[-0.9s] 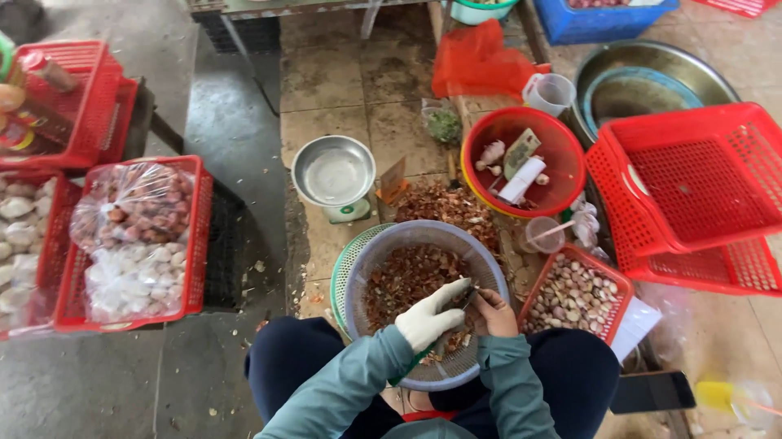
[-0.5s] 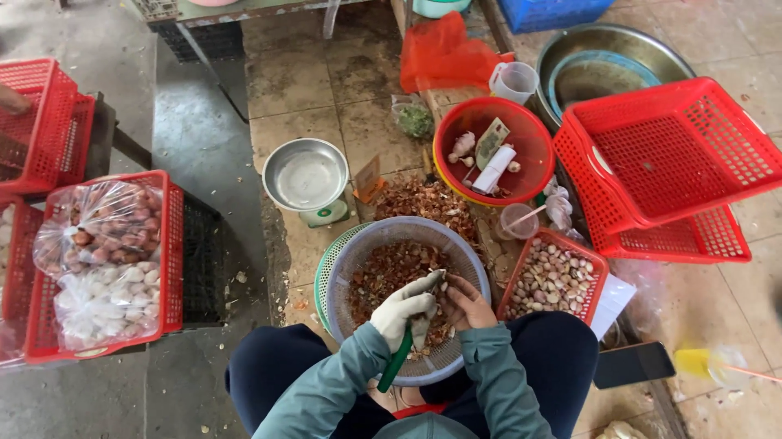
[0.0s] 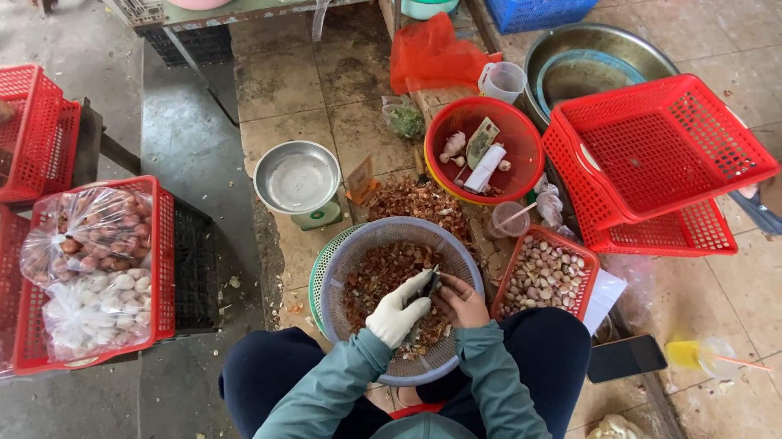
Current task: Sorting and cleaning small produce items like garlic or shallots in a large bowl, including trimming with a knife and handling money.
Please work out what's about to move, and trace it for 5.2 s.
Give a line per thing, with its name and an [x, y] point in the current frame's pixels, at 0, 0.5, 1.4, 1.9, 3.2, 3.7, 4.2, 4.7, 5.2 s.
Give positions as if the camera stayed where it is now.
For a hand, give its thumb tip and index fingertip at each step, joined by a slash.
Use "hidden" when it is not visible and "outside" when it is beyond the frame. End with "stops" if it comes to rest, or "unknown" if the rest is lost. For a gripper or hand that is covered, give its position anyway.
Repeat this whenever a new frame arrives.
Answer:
green-handled knife: [415, 307] [398, 325] [406, 331] [400, 338] [341, 319] [348, 311] [351, 311] stops
left hand: [423, 300]/[425, 273] [415, 297]/[414, 271] [423, 306]/[427, 274] [423, 303]/[423, 274] [342, 273]/[332, 244] [349, 269]/[343, 242] [353, 269]/[347, 241] [355, 269]/[350, 245] [362, 276]/[355, 248]
right hand: [442, 287]/[441, 273] [452, 285]/[450, 274] [446, 289]/[445, 282] [441, 290]/[442, 275] [408, 313]/[391, 305] [390, 325]/[383, 316] [437, 292]/[435, 290] [426, 291]/[439, 273] [400, 291]/[396, 282]

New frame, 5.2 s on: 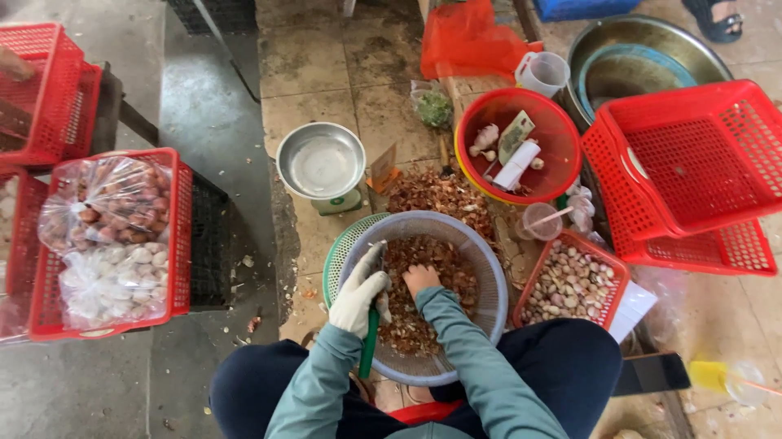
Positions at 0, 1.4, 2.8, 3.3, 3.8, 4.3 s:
green-handled knife: [373, 315] [401, 336] [387, 322] [400, 349] [390, 344] [387, 336]
left hand: [383, 275]/[376, 245] [416, 299]/[413, 270] [395, 283]/[389, 255] [422, 321]/[421, 281] [401, 304]/[405, 289] [394, 301]/[382, 267]
right hand: [413, 286]/[409, 277] [477, 299]/[478, 294] [410, 318]/[401, 310] [445, 300]/[438, 287] [455, 305]/[451, 295] [429, 327]/[412, 309]

